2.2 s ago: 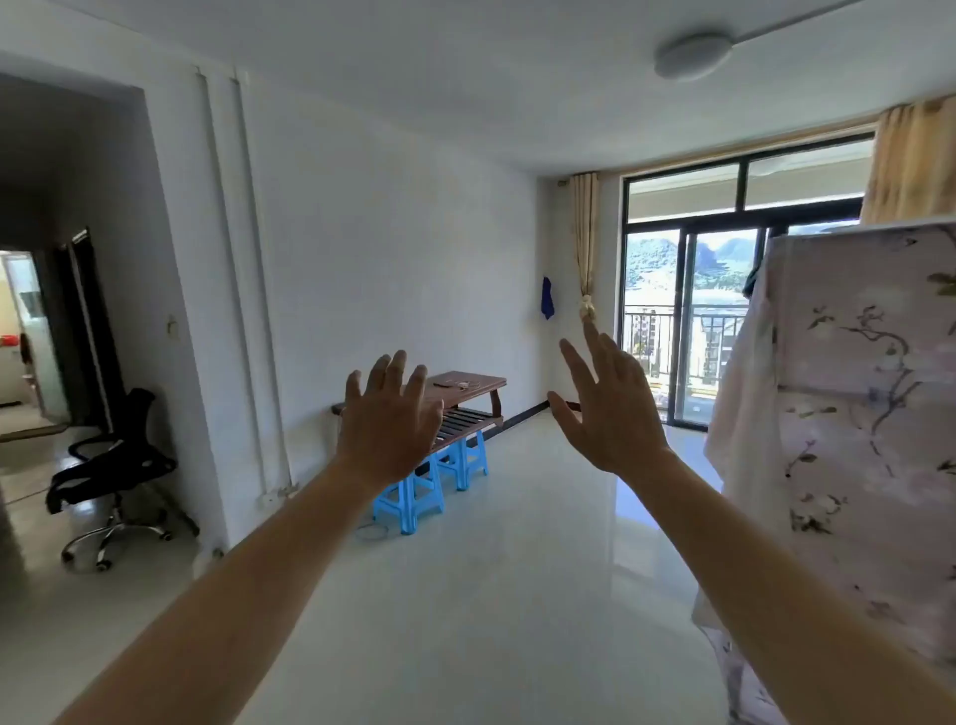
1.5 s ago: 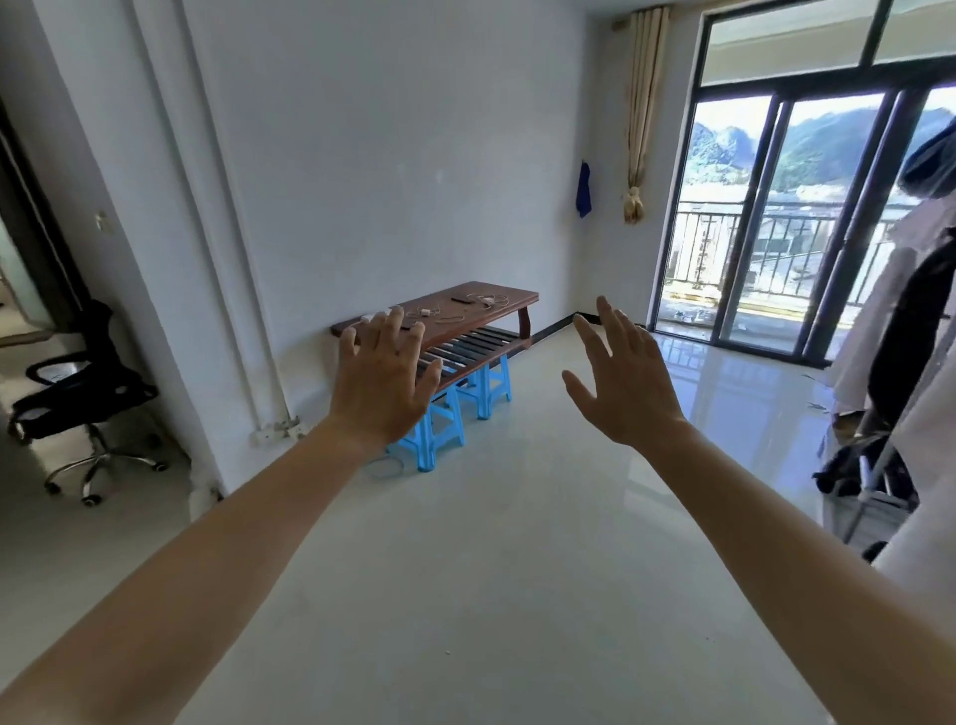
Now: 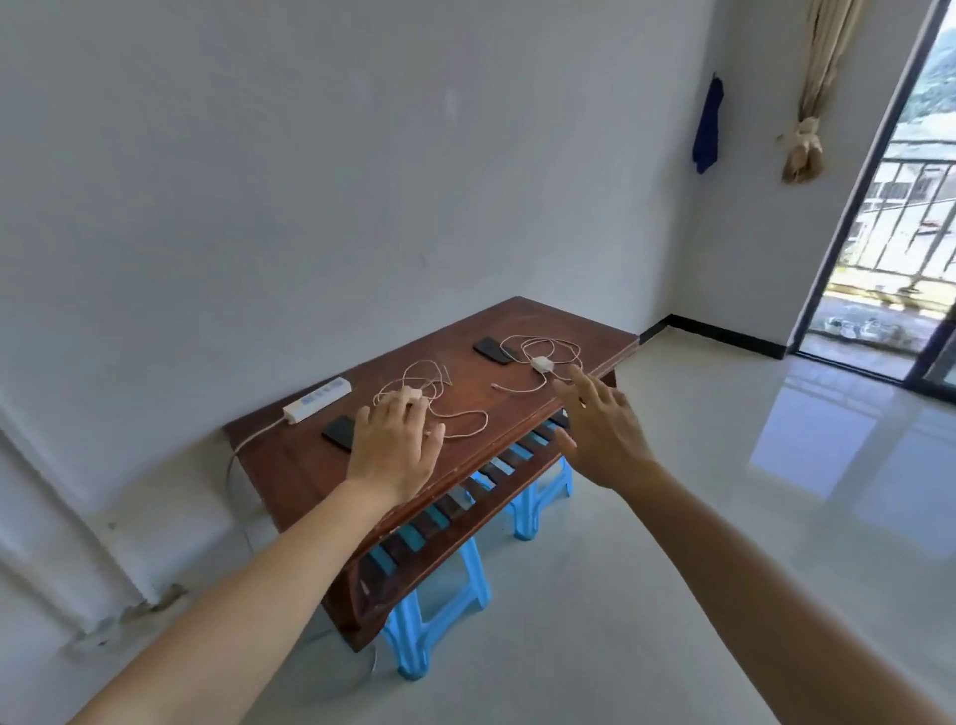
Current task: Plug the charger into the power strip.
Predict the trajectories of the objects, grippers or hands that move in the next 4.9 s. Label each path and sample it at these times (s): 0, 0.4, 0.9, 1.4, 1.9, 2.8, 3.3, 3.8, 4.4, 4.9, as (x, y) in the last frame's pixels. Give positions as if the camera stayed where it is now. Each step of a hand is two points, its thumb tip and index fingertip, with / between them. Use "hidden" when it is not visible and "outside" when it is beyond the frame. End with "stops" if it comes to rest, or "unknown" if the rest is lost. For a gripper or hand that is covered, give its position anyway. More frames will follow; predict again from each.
small white charger plug: (412, 395) (412, 395) (412, 395) (412, 395) (407, 392) (324, 389) (314, 390) stops
thin white charging cable: (436, 401) (436, 401) (436, 401) (436, 401) (426, 392) (414, 376) (391, 398) (389, 390) stops
left hand: (439, 426)/(420, 405) (411, 366)/(391, 356) (405, 390)/(389, 388) (409, 429)/(401, 415) (391, 415)/(387, 407) (312, 422)/(294, 413) (305, 425)/(281, 415) stops
right hand: (553, 434)/(557, 384) (488, 351)/(487, 323) (436, 375)/(425, 361) (423, 404)/(412, 392) (418, 392)/(413, 389) (329, 391)/(323, 385) (318, 386)/(312, 385) (299, 385)/(304, 388) stops

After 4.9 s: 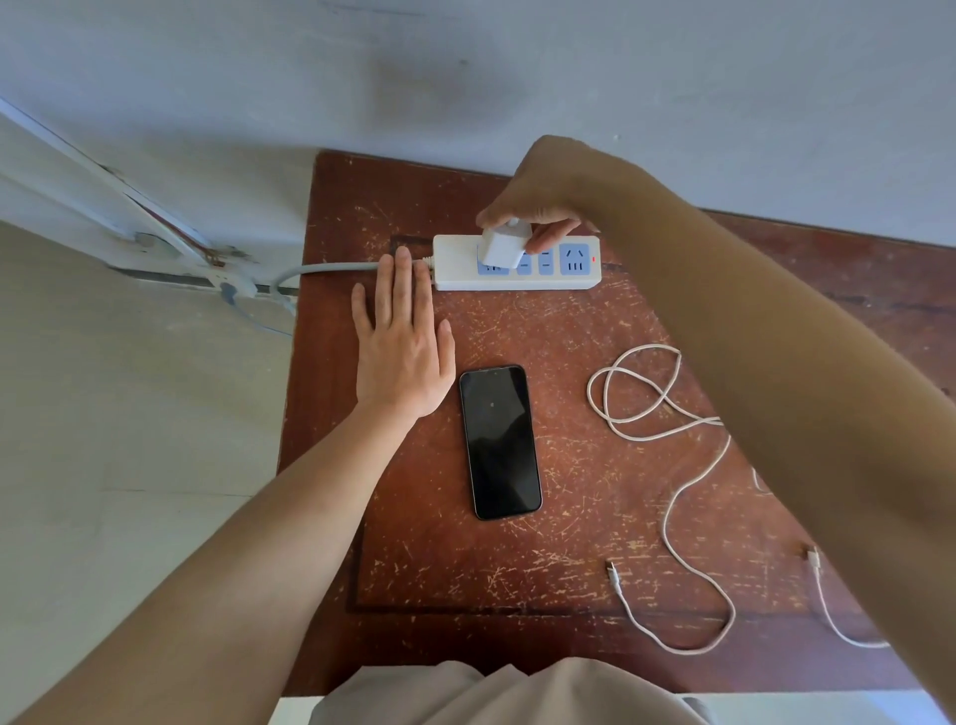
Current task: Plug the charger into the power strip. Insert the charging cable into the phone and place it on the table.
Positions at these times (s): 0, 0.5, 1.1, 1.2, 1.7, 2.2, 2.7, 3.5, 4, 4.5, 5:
black phone with blue charging ring: (500, 441) (500, 441) (500, 441) (500, 441) (500, 441) (500, 441) (503, 431) (597, 520) (634, 547) (607, 542) (615, 569)
thin white charging cable: (657, 405) (621, 417) (712, 429) (712, 429) (712, 429) (712, 429) (719, 448) (751, 506) (800, 560) (854, 645) (852, 649)
left hand: (442, 318)/(415, 263) (440, 318)/(415, 262) (440, 321)/(413, 267) (442, 321)/(414, 267) (507, 510)/(471, 441) (540, 493)/(470, 439) (531, 458)/(474, 406) (654, 524)/(582, 476) (531, 512)/(671, 489) (579, 525)/(638, 466) (590, 552)/(655, 489)
right hand: (484, 221)/(508, 224) (476, 250)/(496, 252) (479, 247)/(509, 208) (504, 264)/(537, 204) (629, 534)/(676, 499) (613, 604)/(636, 571) (660, 593)/(652, 575) (701, 584)/(668, 619) (794, 654)/(747, 664) outside outside

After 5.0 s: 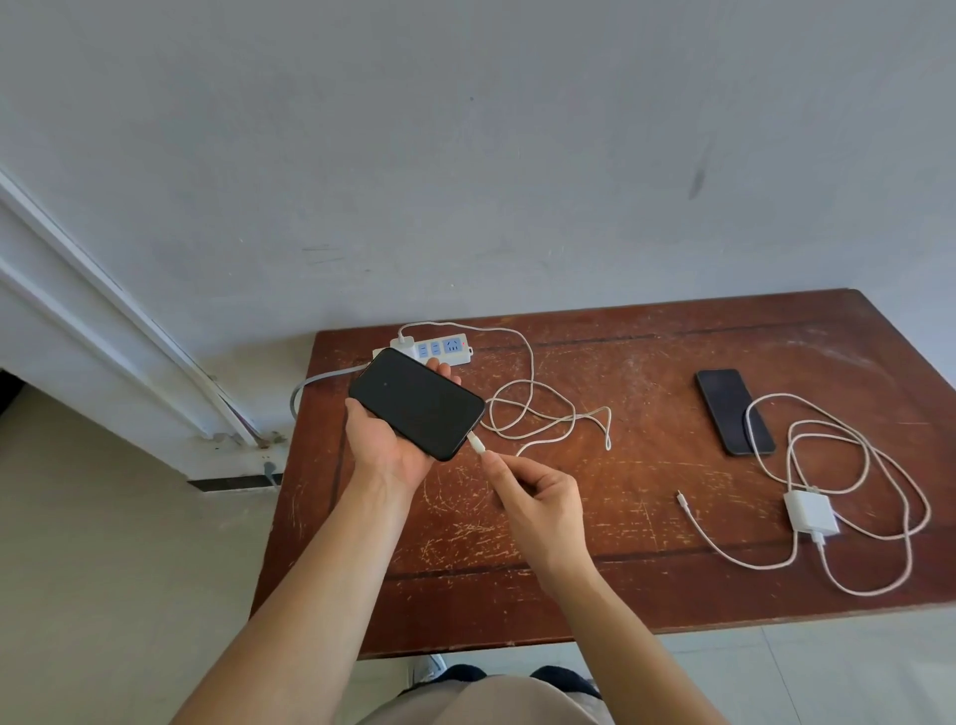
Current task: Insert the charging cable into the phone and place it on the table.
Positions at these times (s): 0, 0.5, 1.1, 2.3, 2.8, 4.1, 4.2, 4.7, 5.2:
black phone with blue charging ring: (417, 404) (419, 400) (436, 408) (444, 413) (443, 411) (420, 460) stops
left hand: (381, 369)/(423, 360) (369, 360)/(433, 357) (381, 363)/(446, 363) (394, 359)/(444, 370) (394, 359)/(444, 371) (392, 467)/(399, 453) (389, 464)/(403, 451) (389, 447)/(396, 459) (380, 426)/(382, 430)
right hand: (492, 455)/(477, 458) (480, 454)/(467, 471) (499, 442)/(476, 458) (495, 447)/(476, 446) (494, 450)/(475, 445) (445, 494)/(444, 486) (443, 494)/(442, 487) (454, 501)/(442, 488) (465, 465)/(471, 450)

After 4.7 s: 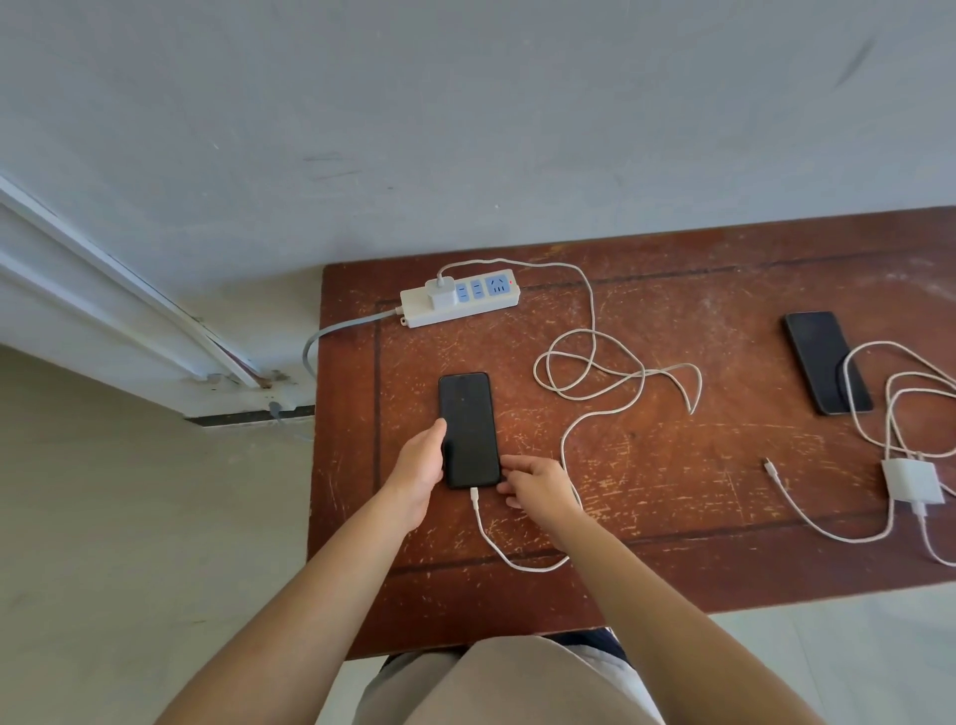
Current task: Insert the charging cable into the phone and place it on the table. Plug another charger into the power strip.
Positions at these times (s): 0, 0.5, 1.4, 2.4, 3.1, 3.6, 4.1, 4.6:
large white charger plug: (911, 481) (911, 481) (911, 481) outside (798, 306) (584, 270) (519, 281) (508, 285)
thick white charging cable: (914, 411) (914, 411) (914, 411) (952, 395) (948, 387) (842, 306) (785, 279) (756, 288)
left hand: (442, 421)/(444, 428) (433, 401)/(428, 397) (870, 502)/(824, 445) (833, 437)/(807, 410) (691, 422)/(647, 374) (518, 344)/(481, 303) (467, 337)/(452, 290) (461, 342)/(452, 288)
right hand: (517, 476)/(499, 458) (535, 441)/(535, 419) outside (952, 412)/outside (814, 330)/(813, 284) (598, 290)/(594, 243) (546, 286)/(522, 262) (527, 285)/(503, 267)

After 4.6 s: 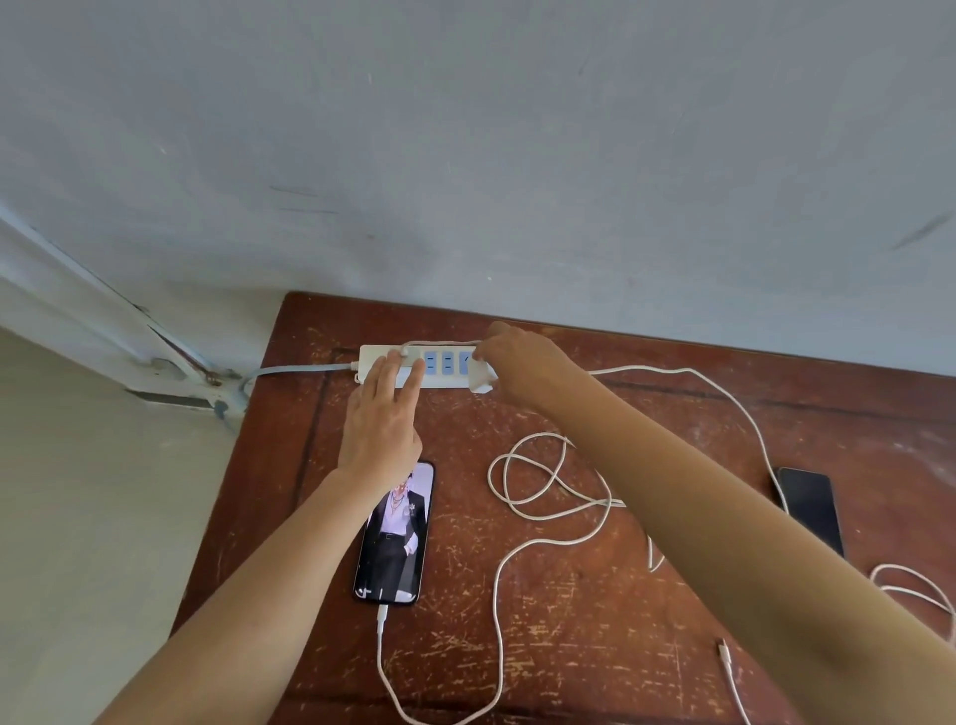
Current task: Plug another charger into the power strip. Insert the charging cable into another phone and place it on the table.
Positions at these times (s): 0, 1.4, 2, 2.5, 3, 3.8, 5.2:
black phone with clear case: (810, 516) (810, 516) (810, 516) (810, 516) (810, 516) (812, 520) outside
thick white charging cable: (754, 426) (882, 618) (882, 618) (882, 618) (879, 636) (912, 637) outside
left hand: (413, 424)/(417, 361) (409, 423)/(416, 361) (650, 549)/(643, 489) (745, 654)/(755, 600) (721, 633)/(703, 584) (848, 548)/(793, 477) outside
right hand: (502, 381)/(480, 352) (484, 394)/(475, 322) (775, 620)/(815, 581) (874, 716)/(860, 674) (835, 721)/(803, 689) outside outside

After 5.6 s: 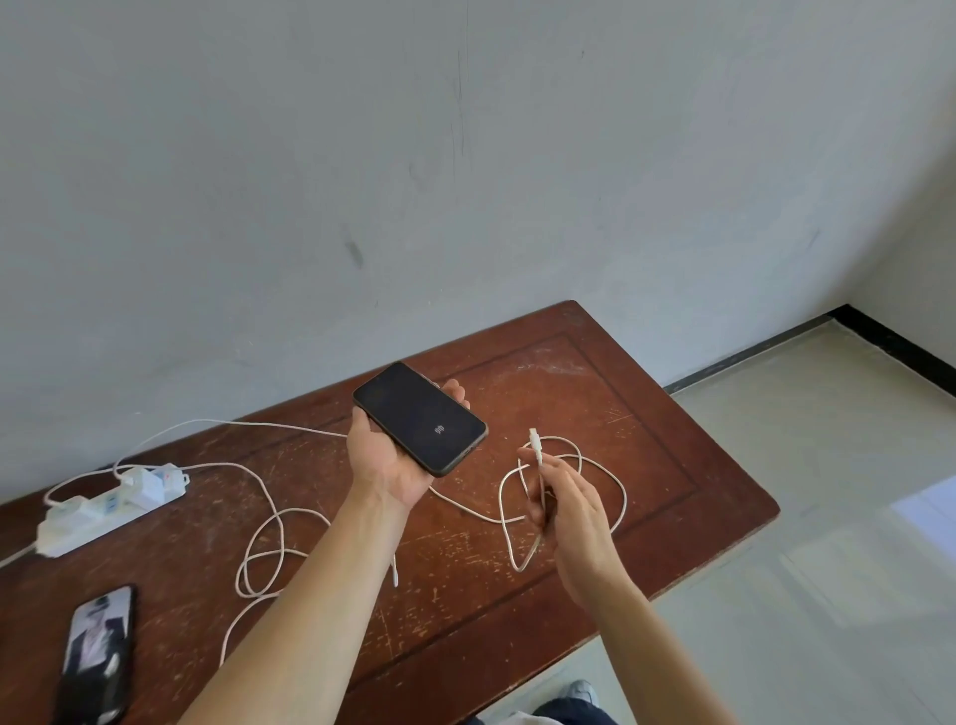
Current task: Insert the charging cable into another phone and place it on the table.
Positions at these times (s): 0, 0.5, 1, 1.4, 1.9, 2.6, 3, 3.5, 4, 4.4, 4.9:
black phone with clear case: (420, 419) (423, 405) (431, 392) (447, 391) (449, 396) (460, 392) (467, 392) (471, 395) (458, 429) (449, 464) (457, 499)
thick white charging cable: (572, 471) (570, 468) (571, 458) (571, 454) (571, 454) (522, 506) stops
left hand: (375, 388)/(425, 375) (377, 375)/(434, 363) (381, 353)/(449, 355) (399, 348)/(467, 357) (400, 356)/(469, 364) (408, 346)/(478, 357) (431, 346)/(482, 358) (433, 347)/(484, 360) (423, 387)/(463, 394) (419, 448)/(448, 444) (432, 479)/(447, 482)
right hand: (545, 465)/(512, 463) (489, 455)/(472, 467) (485, 447)/(471, 474) (491, 446)/(478, 474) (490, 449)/(477, 479) (528, 419)/(502, 431) (522, 435)/(507, 433) (527, 440)/(511, 438) (513, 469)/(499, 483) (500, 583)/(495, 574) (523, 551)/(530, 545)

